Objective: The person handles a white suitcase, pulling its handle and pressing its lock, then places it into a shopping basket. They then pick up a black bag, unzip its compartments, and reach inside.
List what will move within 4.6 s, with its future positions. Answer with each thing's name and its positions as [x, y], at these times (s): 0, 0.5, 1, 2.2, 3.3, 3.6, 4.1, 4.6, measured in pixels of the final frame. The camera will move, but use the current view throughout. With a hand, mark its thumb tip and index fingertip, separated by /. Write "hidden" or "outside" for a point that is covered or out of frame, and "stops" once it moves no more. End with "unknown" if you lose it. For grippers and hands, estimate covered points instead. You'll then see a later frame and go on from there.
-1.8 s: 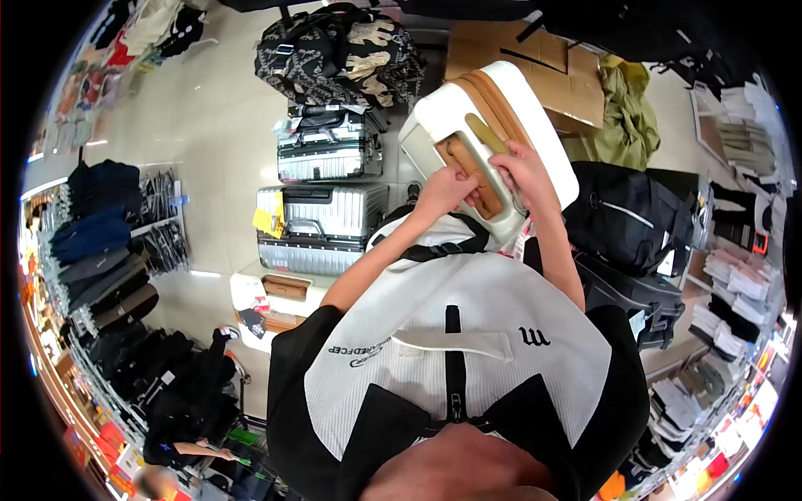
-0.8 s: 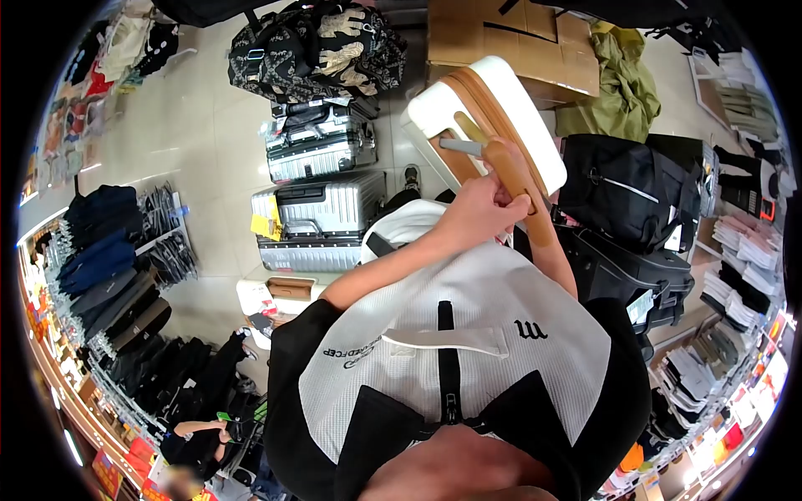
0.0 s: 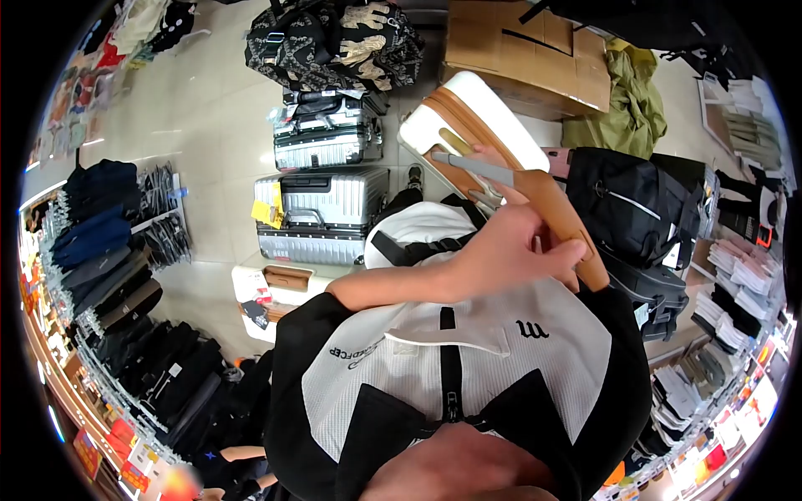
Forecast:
white suitcase with brown trim: [474, 135] [469, 136] [468, 136] [469, 141] [500, 171] [502, 171] [481, 156] [488, 167]
left hand: [580, 250]/[571, 252] [604, 302]/[594, 296] [600, 299]/[589, 278] [442, 186]/[440, 200] [414, 163]/[416, 147] [416, 160]/[422, 146] [447, 166]/[450, 156] [480, 199]/[489, 191]
right hand: [461, 161]/[460, 162] [465, 170]/[463, 166] [463, 171]/[458, 162] [490, 158]/[485, 170] [528, 234]/[529, 242] [524, 229]/[526, 237] [573, 204]/[563, 213] [574, 229]/[560, 227]

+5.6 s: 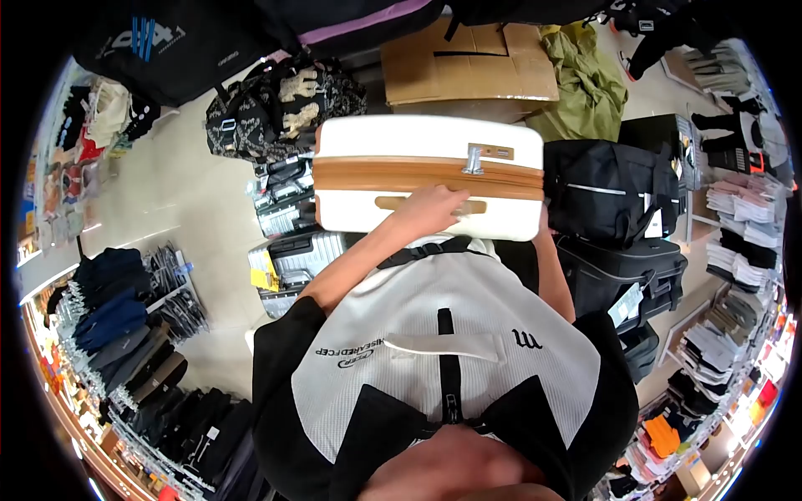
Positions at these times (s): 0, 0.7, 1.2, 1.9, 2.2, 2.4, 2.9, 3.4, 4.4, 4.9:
white suitcase with brown trim: [429, 175] [466, 127] [474, 87] [460, 84] [467, 71] stops
left hand: [457, 218]/[462, 202] [518, 149]/[499, 141] [525, 103]/[506, 100] [503, 103]/[488, 102] [500, 95]/[484, 95] [501, 97]/[484, 98] [499, 93]/[481, 97] [501, 90]/[483, 96] [504, 58]/[489, 52] [500, 52]/[490, 53]
right hand: [529, 190]/[517, 187] [561, 124]/[548, 125] [577, 100]/[565, 110] [558, 109]/[552, 107] [558, 84]/[563, 77] [536, 55]/[543, 39] [525, 55]/[534, 38] stops

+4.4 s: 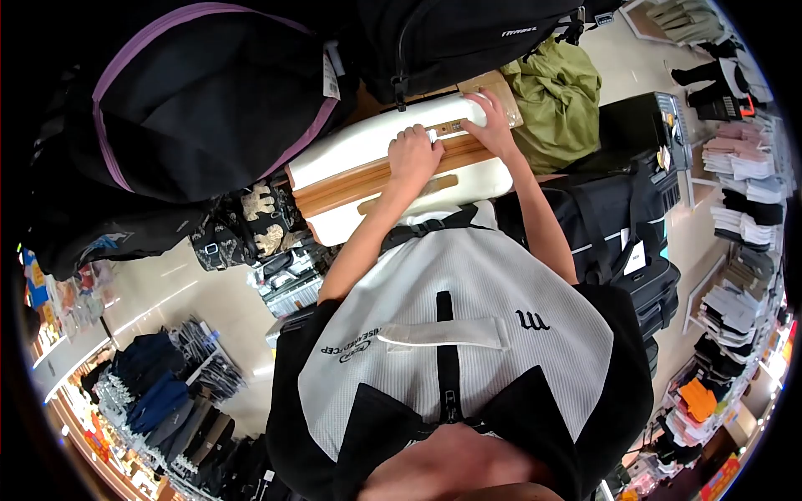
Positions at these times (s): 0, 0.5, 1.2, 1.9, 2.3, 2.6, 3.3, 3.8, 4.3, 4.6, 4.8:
right hand: [462, 123]/[467, 96] [460, 121]/[468, 95] [457, 125]/[463, 114] [435, 144]/[441, 139] [437, 143]/[442, 137] [464, 129]/[471, 113] [449, 123]/[460, 101] [449, 120]/[460, 100] [451, 123]/[460, 93] stops

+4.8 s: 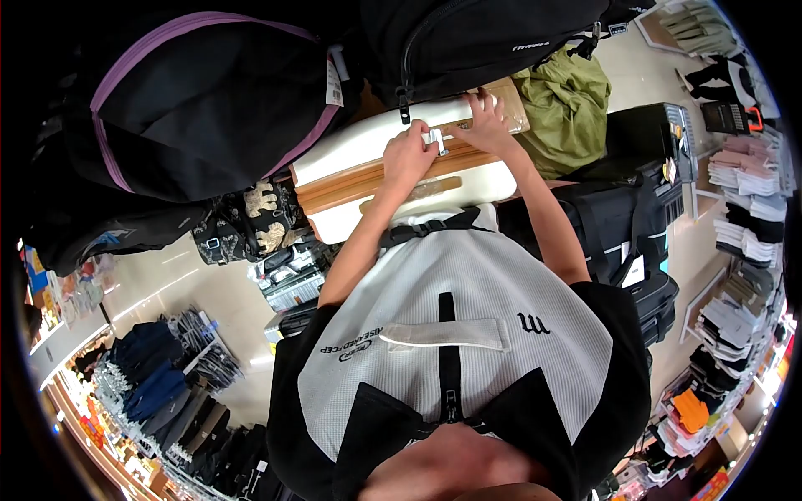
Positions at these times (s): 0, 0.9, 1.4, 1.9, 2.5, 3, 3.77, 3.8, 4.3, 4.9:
white suitcase with brown trim: [405, 167] [404, 167] [404, 164] [404, 164] [407, 170] [407, 171] [413, 189] [415, 193] [452, 320] [428, 376]
left hand: [435, 143]/[425, 132] [430, 125]/[422, 130] [434, 134]/[424, 134] [436, 188]/[429, 168] [435, 197]/[428, 182] [436, 194]/[422, 183] [425, 219]/[426, 200] [425, 219]/[425, 200] [410, 329]/[402, 324] [402, 395]/[389, 396]
right hand: [451, 130]/[466, 94] [452, 128]/[467, 93] [449, 126]/[467, 91] [449, 123]/[465, 89] [460, 128]/[468, 99] [435, 154]/[444, 138] [520, 343]/[518, 340] [519, 352]/[518, 349] [473, 429]/[475, 429] [455, 455]/[457, 451]

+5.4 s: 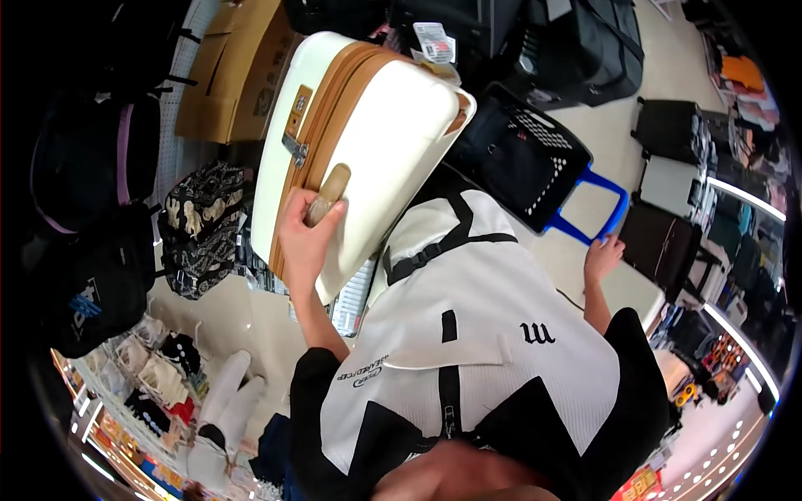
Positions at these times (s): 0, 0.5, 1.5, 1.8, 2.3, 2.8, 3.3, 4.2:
white suitcase with brown trim: [351, 157] [480, 187] [567, 246] [517, 230] [489, 194] [485, 132] [525, 105] [468, 116]
black shopping basket with blue handle: [520, 160] [555, 199] [536, 180] [509, 174] [512, 165] stops
left hand: [340, 206]/[321, 212] [480, 235]/[457, 223] [559, 255]/[547, 265] [484, 221]/[481, 224] [476, 172]/[472, 177] [454, 197]/[466, 213] [425, 233]/[447, 223] [436, 207]/[436, 200]
right hand: [600, 241]/[607, 235] [592, 228]/[593, 229] [560, 186]/[562, 181] [536, 180]/[535, 174] [537, 87]/[521, 88] [549, 51]/[527, 53] outside [520, 40]/[505, 36]

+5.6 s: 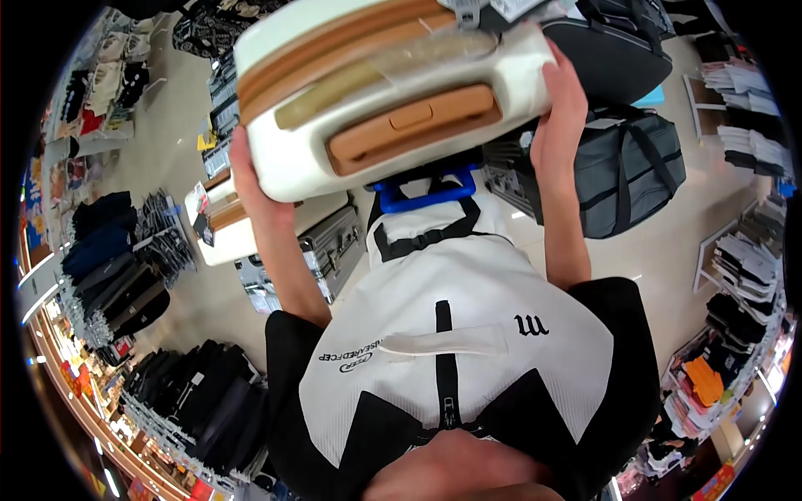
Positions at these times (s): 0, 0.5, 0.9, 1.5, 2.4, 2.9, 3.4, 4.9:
white suitcase with brown trim: [391, 90] [394, 108] [401, 108] [379, 117] [416, 122] [409, 134] [408, 195] [415, 380]
black shopping basket with blue handle: [424, 182] [424, 182] [424, 182] [424, 182] [424, 182] [406, 180] [394, 203] [398, 335]
left hand: [233, 133]/[259, 110] [251, 136]/[273, 116] [301, 139]/[304, 120] [302, 158]/[301, 143] [357, 148]/[335, 129] [369, 177]/[338, 147] [397, 220]/[392, 193] [404, 384]/[413, 382]
right hand: [552, 66]/[539, 41] [548, 86]/[536, 61] [523, 116]/[520, 94] [475, 132]/[480, 107] [512, 166]/[521, 157] [420, 208]/[422, 194] [414, 241]/[416, 227] [398, 365]/[402, 363]

